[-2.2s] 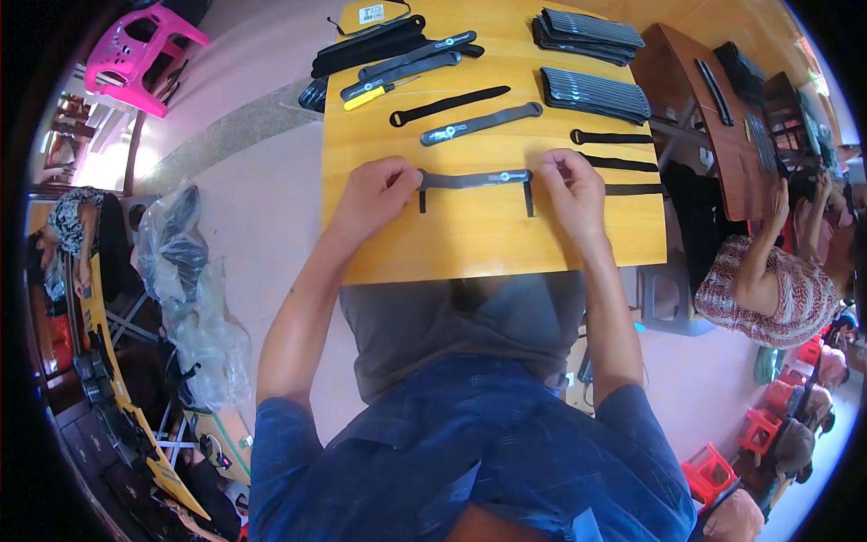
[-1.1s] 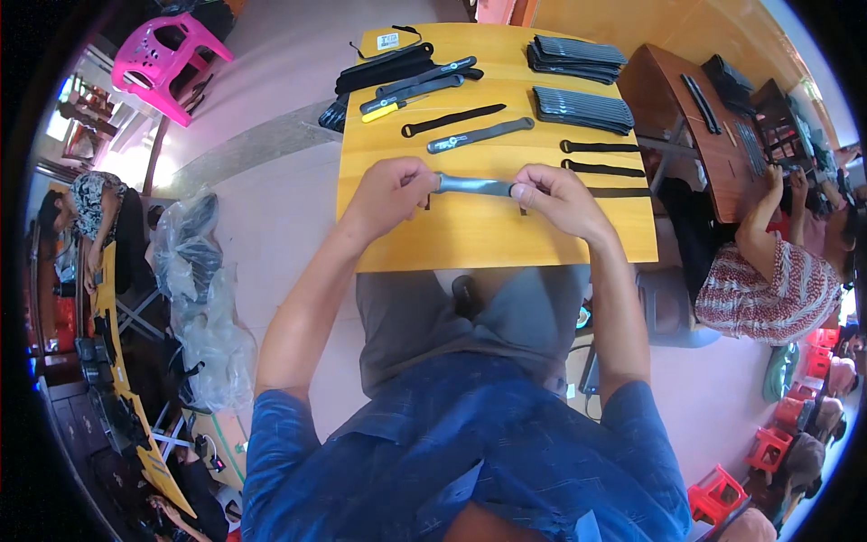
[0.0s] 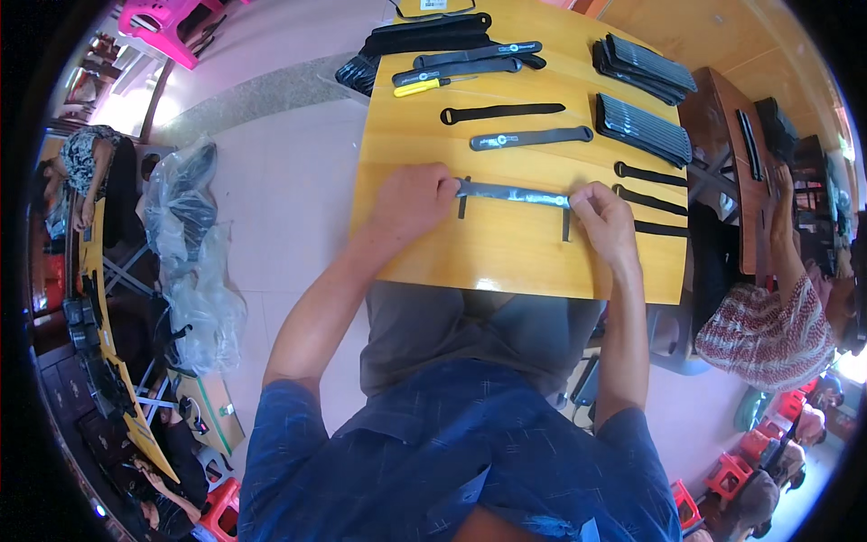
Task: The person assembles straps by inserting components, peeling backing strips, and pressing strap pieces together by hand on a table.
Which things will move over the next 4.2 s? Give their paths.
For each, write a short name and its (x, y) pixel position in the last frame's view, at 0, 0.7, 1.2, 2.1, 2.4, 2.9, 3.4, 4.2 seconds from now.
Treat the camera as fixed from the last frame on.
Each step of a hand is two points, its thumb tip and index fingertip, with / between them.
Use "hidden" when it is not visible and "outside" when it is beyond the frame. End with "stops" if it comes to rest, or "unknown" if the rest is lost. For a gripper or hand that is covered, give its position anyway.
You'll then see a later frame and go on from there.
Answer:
left hand: (455, 183)/(440, 189) (453, 182)/(439, 188) (454, 181)/(441, 187) (451, 184)/(441, 180) (520, 239)/(529, 193) (491, 245)/(475, 180) (466, 243)/(448, 182) (466, 239)/(451, 181)
right hand: (574, 199)/(575, 205) (570, 198)/(578, 204) (568, 195)/(577, 200) (575, 191)/(593, 185) (545, 220)/(552, 188) (542, 232)/(550, 190) (543, 242)/(565, 195) (502, 248)/(523, 190)

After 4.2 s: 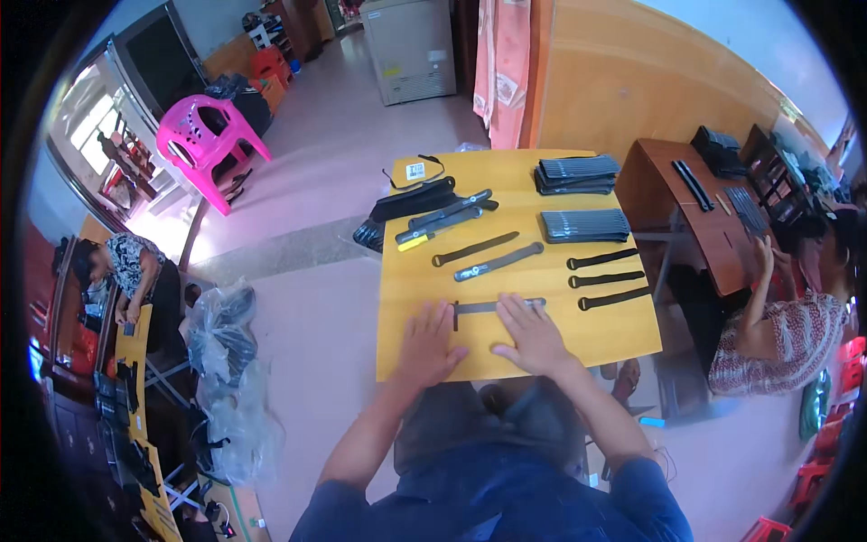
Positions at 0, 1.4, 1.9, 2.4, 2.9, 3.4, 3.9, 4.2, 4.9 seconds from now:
left hand: (466, 350)/(447, 308) (536, 438)/(544, 422) (478, 406)/(475, 401) (419, 437)/(416, 434) (446, 451)/(448, 453) (415, 435)/(418, 432) (408, 415)/(387, 401) stops
right hand: (494, 351)/(502, 304) (459, 332)/(440, 304) (514, 234)/(479, 275) (329, 418)/(323, 411) (479, 427)/(491, 441) (455, 439)/(461, 439) (456, 440)/(464, 446) (462, 443)/(469, 450) (468, 445)/(472, 453)

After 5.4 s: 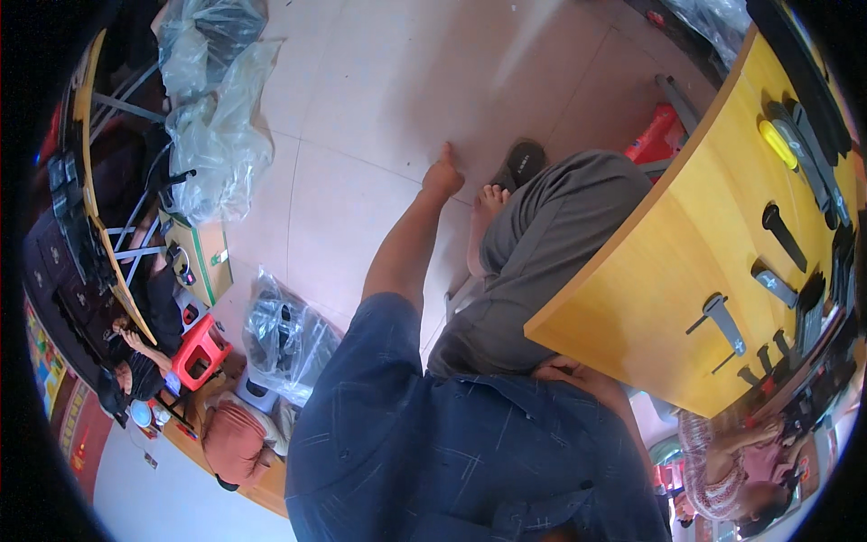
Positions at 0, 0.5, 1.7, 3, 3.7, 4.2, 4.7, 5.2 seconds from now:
left hand: (456, 176)/(440, 141) (443, 160)/(445, 141) (438, 183)/(442, 178) (439, 182)/(448, 183) (418, 181)/(430, 197) (441, 198)/(451, 205) (505, 214)/(506, 195) (463, 250)/(457, 222)
right hand: (544, 372)/(538, 374) (538, 368)/(534, 372) (543, 357)/(540, 352) (541, 350)/(539, 353) (543, 350)/(541, 353) (541, 351)/(539, 354) (545, 348)/(542, 350) (547, 348)/(544, 348)

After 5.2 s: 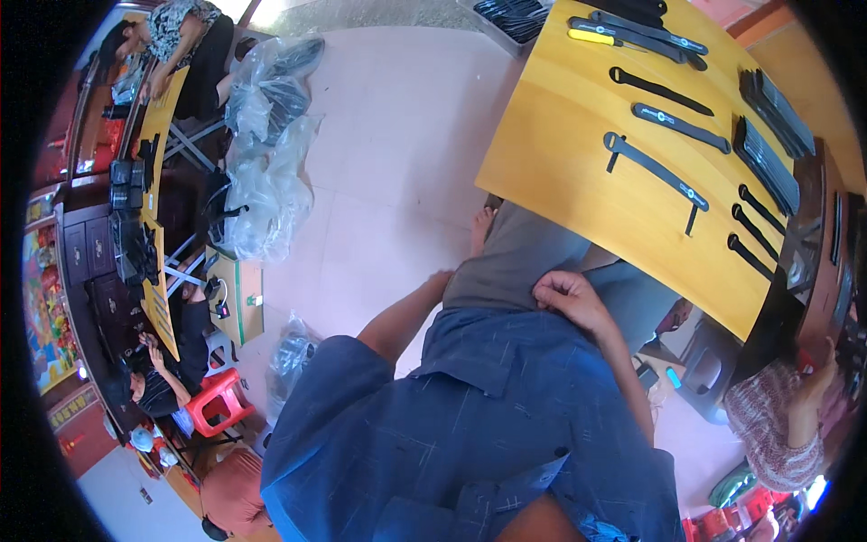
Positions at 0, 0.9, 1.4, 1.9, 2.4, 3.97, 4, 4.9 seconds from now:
black strap with ring buckle: (662, 91) (662, 91) (662, 91) (662, 91) (659, 89) (633, 231) (633, 232) (636, 182)
left hand: (463, 258)/(458, 240) (453, 205)/(448, 202) (470, 207)/(470, 207) (454, 244)/(464, 249) (535, 277)/(542, 238) (593, 210)/(593, 226) (596, 211)/(595, 225) (583, 152)/(574, 156)
right hand: (536, 291)/(535, 297) (523, 290)/(520, 276) (438, 333)/(417, 300) (567, 343)/(551, 323) (662, 108)/(656, 96) (638, 243)/(648, 231) (638, 242)/(648, 227) (676, 208)/(677, 200)

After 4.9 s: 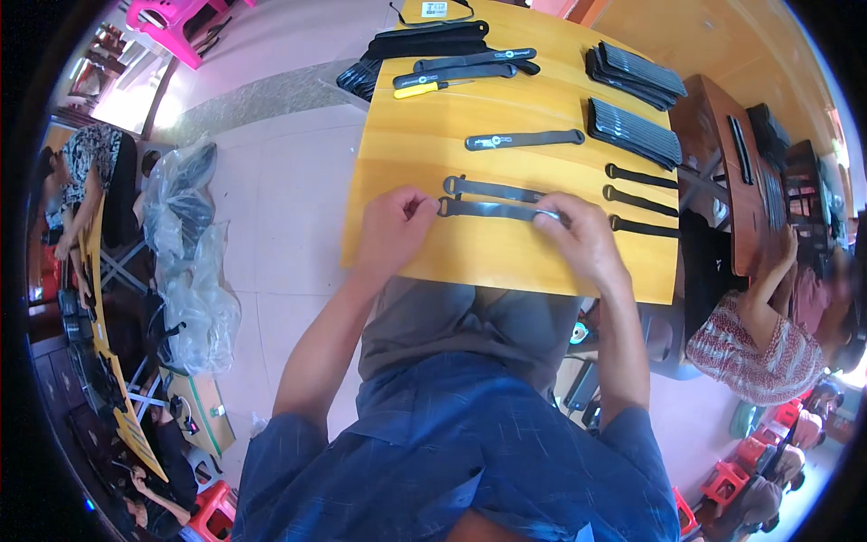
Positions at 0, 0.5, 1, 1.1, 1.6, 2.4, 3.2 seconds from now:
black strap with ring buckle: (499, 210) (504, 201) (508, 202) (508, 200) (509, 202) (514, 200) (519, 200)
left hand: (433, 205)/(428, 211) (442, 190)/(436, 198) (442, 185)/(438, 196) (442, 184)/(438, 195) (445, 187)/(440, 195) (451, 186)/(444, 195) (451, 185)/(444, 192)
right hand: (539, 221)/(539, 212) (562, 204)/(559, 202) (562, 205)/(557, 204) (562, 204)/(556, 204) (563, 206)/(558, 205) (567, 202)/(568, 201) (578, 204)/(581, 202)

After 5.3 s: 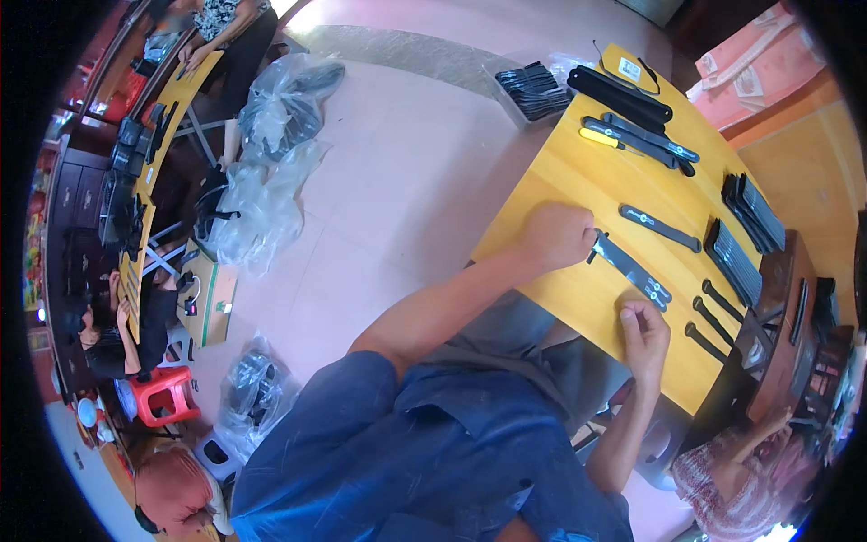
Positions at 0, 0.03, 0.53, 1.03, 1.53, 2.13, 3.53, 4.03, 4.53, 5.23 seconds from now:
black strap with ring buckle: (629, 271) (629, 271) (630, 271) (631, 273) (623, 270) (621, 268) (660, 362) (635, 307) (622, 271) (620, 270)
left hand: (591, 233)/(581, 237) (591, 233)/(582, 236) (592, 234)/(582, 236) (591, 233)/(581, 235) (583, 232)/(572, 232) (582, 235)/(572, 237) (641, 391)/(641, 387) (590, 266)/(583, 269) (579, 236)/(568, 236) (581, 232)/(571, 235)
right hand: (625, 309)/(624, 310) (625, 309)/(625, 310) (627, 310)/(626, 309) (626, 311)/(625, 311) (633, 308)/(634, 307) (653, 296)/(656, 289) (653, 332)/(656, 325) (668, 330)/(666, 330) (660, 298)/(657, 294) (659, 297)/(655, 293)

